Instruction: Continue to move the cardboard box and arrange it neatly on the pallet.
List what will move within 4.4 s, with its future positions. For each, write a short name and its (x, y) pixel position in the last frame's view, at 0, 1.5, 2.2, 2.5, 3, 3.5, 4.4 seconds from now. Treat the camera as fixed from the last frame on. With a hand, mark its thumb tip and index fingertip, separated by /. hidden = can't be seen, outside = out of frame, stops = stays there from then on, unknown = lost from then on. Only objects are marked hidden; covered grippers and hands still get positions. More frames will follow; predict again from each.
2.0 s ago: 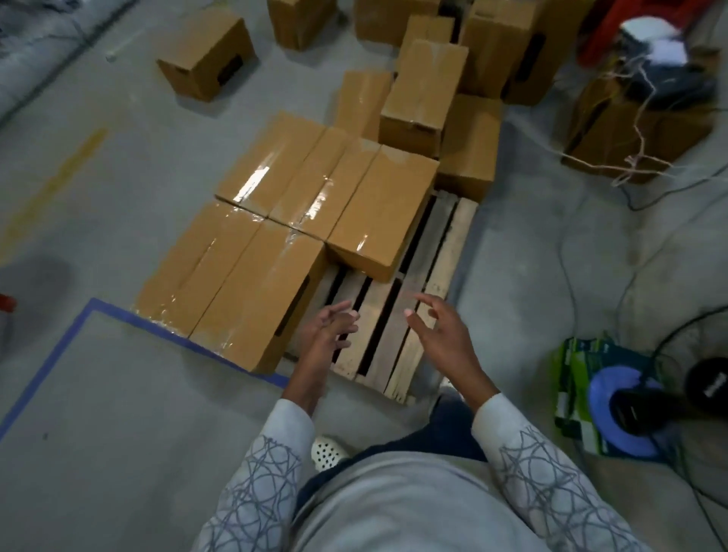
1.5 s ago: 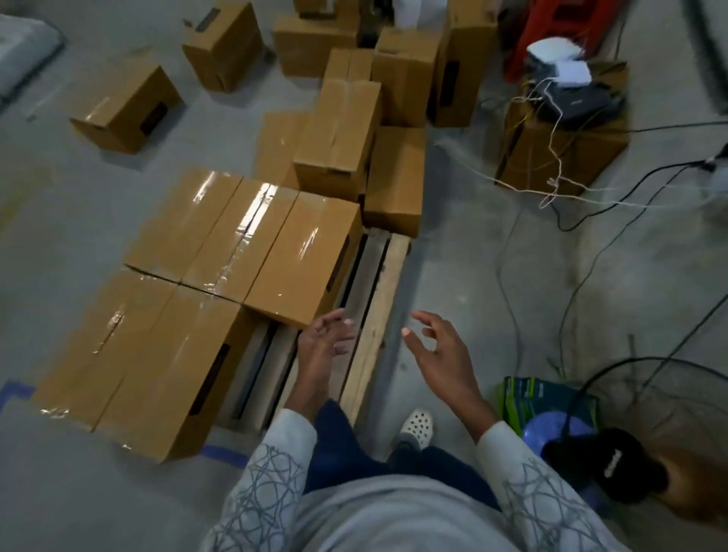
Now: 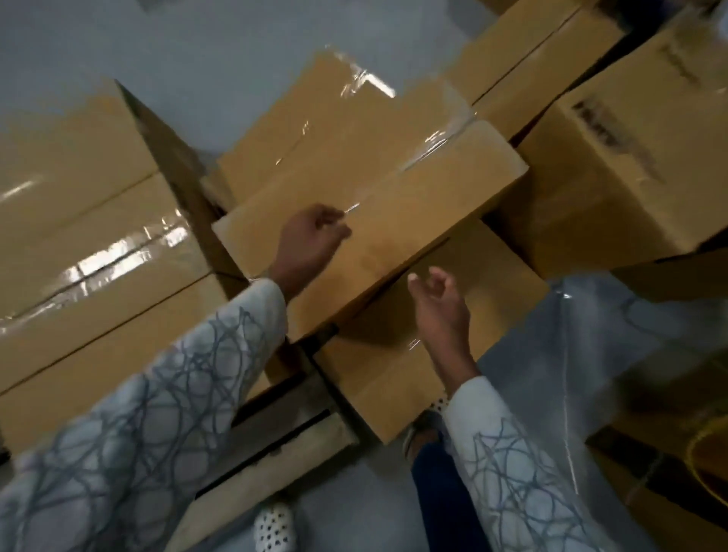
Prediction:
taped brown cardboard box: (370, 205) outside outside outside (202, 520) (206, 520) (197, 508)
left hand: (348, 230)/(343, 218) outside outside outside outside outside (98, 549)/(87, 549)
right hand: (414, 273)/(427, 265) (413, 447)/(455, 415) outside/(174, 526) outside/(153, 508) (190, 517)/(186, 475) (272, 466)/(309, 423) (247, 448)/(294, 406)

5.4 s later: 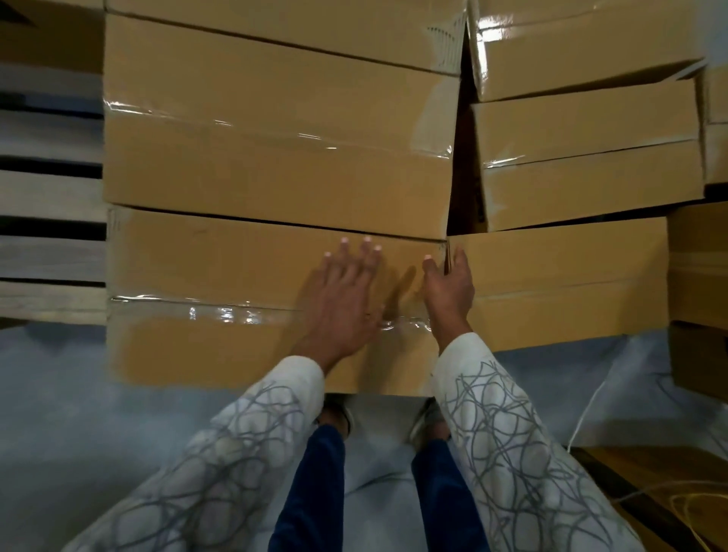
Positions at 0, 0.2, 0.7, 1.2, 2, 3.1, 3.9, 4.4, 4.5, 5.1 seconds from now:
taped brown cardboard box: (273, 305) (279, 304) (280, 306) (295, 313) (304, 395) (304, 395) (275, 306) (284, 304) (282, 304) (276, 304)
left hand: (385, 302)/(375, 247) (427, 279)/(430, 234) (433, 290)/(432, 237) (442, 311)/(429, 259) outside outside (153, 232)/(126, 233) (152, 235)/(132, 209) (144, 236)/(121, 205) (134, 248)/(128, 208)
right hand: (429, 256)/(458, 247) (437, 265)/(446, 259) (432, 293)/(445, 284) (451, 305)/(469, 287) outside outside (442, 272)/(443, 261) (431, 249)/(446, 232) (435, 252)/(451, 235) (433, 252)/(452, 237)

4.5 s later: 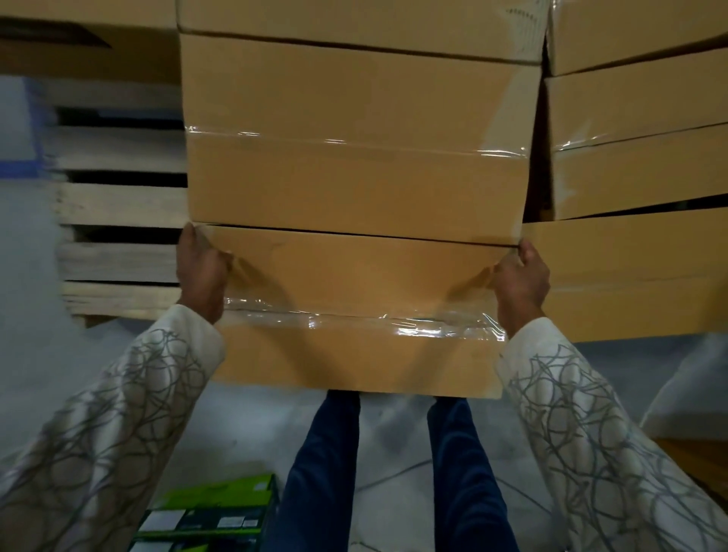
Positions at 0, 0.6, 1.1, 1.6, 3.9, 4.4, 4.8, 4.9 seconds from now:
taped brown cardboard box: (355, 312) (347, 309) (344, 312) (396, 305) stops
taped brown cardboard box: (631, 277) (631, 277) (631, 277) (631, 277) (663, 304) outside hidden hidden
left hand: (227, 250)/(205, 222) (217, 260)/(209, 222) (262, 257)/(211, 226) (397, 302)/(375, 243) (719, 260)/(703, 234) outside unknown
right hand: (509, 258)/(524, 237) (506, 257)/(526, 240) (488, 280)/(523, 233) (494, 288)/(525, 247) unknown

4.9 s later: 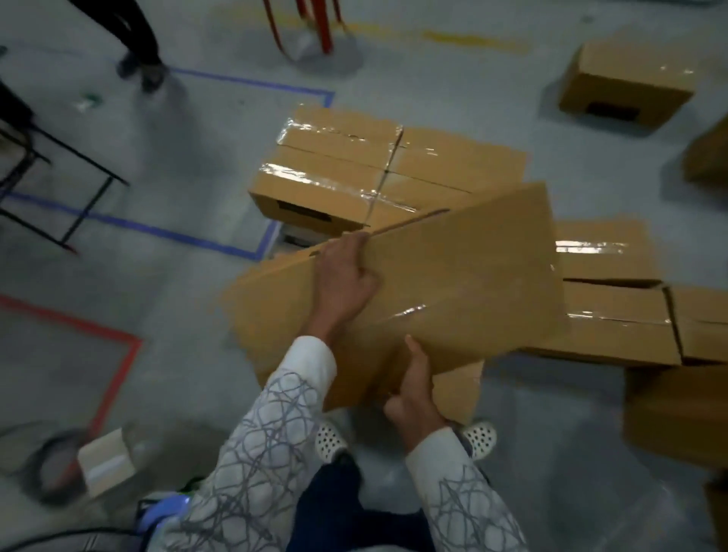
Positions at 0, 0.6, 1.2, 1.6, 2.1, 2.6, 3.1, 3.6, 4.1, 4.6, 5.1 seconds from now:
taped brown cardboard box: (404, 298) (262, 288) (200, 210) (166, 178) (183, 159) (179, 147) (210, 137) (199, 127) (246, 212) (269, 233) (274, 239)
left hand: (371, 277)/(366, 241) (203, 292)/(177, 275) (163, 176)/(159, 164) (158, 131)/(167, 121) (197, 120)/(208, 100) (205, 117)/(226, 93) (225, 106)/(255, 87) (211, 99)/(244, 93) (243, 181)/(268, 180) (266, 206)/(287, 207) (273, 212)/(291, 211)
right hand: (398, 336)/(393, 353) (286, 250)/(342, 264) (231, 184)/(280, 223) (199, 177)/(204, 195) (204, 157)/(220, 190) (177, 154)/(210, 198) (211, 157)/(240, 208) (194, 142)/(206, 190) (242, 228)/(229, 262) (265, 247)/(256, 274) (263, 254)/(257, 278)

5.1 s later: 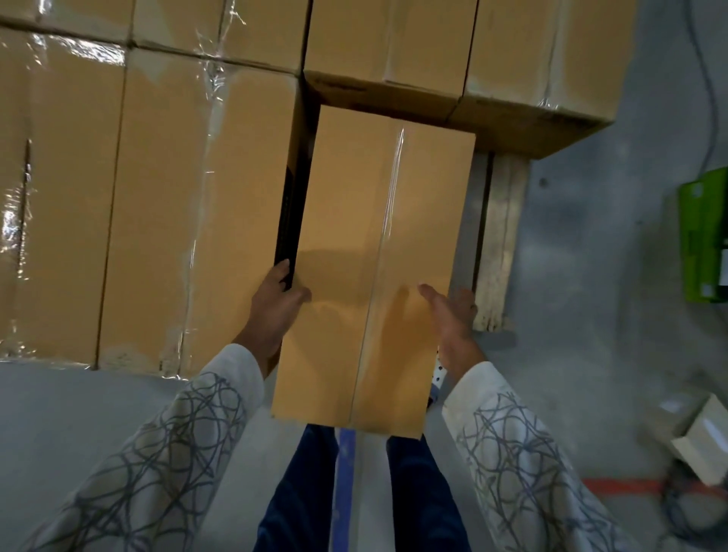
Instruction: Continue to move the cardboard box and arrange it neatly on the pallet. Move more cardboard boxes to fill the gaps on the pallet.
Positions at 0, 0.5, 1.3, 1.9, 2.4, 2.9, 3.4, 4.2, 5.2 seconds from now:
taped brown cardboard box: (375, 273) (370, 269) (364, 242) (371, 234) (371, 239) (370, 242) (346, 227) stops
left hand: (311, 293)/(291, 262) (316, 264)/(297, 239) (284, 325)/(281, 310) (282, 401)/(283, 390) (272, 353)/(270, 363) (329, 229)/(298, 176) (317, 229)/(298, 179) unknown
right hand: (420, 281)/(461, 288) (412, 265)/(434, 265) (393, 269)/(442, 252) (374, 342)/(421, 318) (371, 337)/(433, 311) (388, 199)/(427, 164) (372, 208)/(396, 181) unknown

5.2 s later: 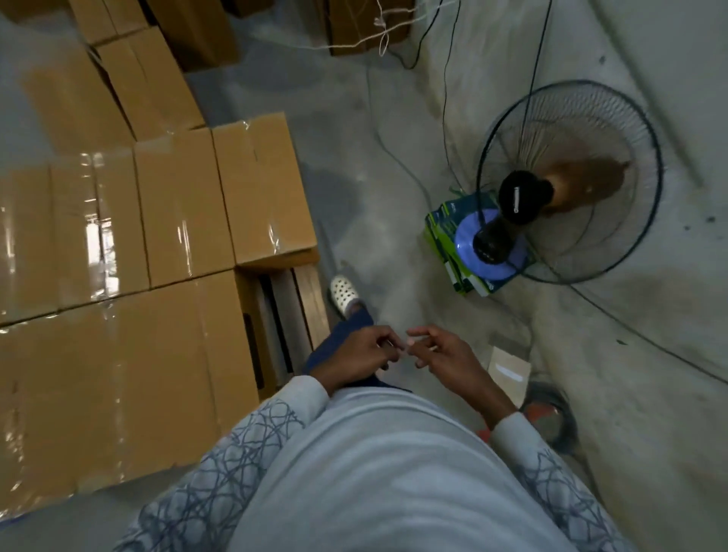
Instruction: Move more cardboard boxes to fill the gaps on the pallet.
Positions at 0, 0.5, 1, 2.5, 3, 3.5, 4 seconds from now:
brown Crompton cardboard box: (196, 32) (196, 32) (196, 32) (196, 32) (196, 32) (210, 38) (234, 81)
left hand: (394, 353)/(400, 351) (329, 144)/(336, 137) outside outside outside outside outside
right hand: (412, 347)/(407, 337) (379, 143)/(371, 134) outside outside outside outside outside

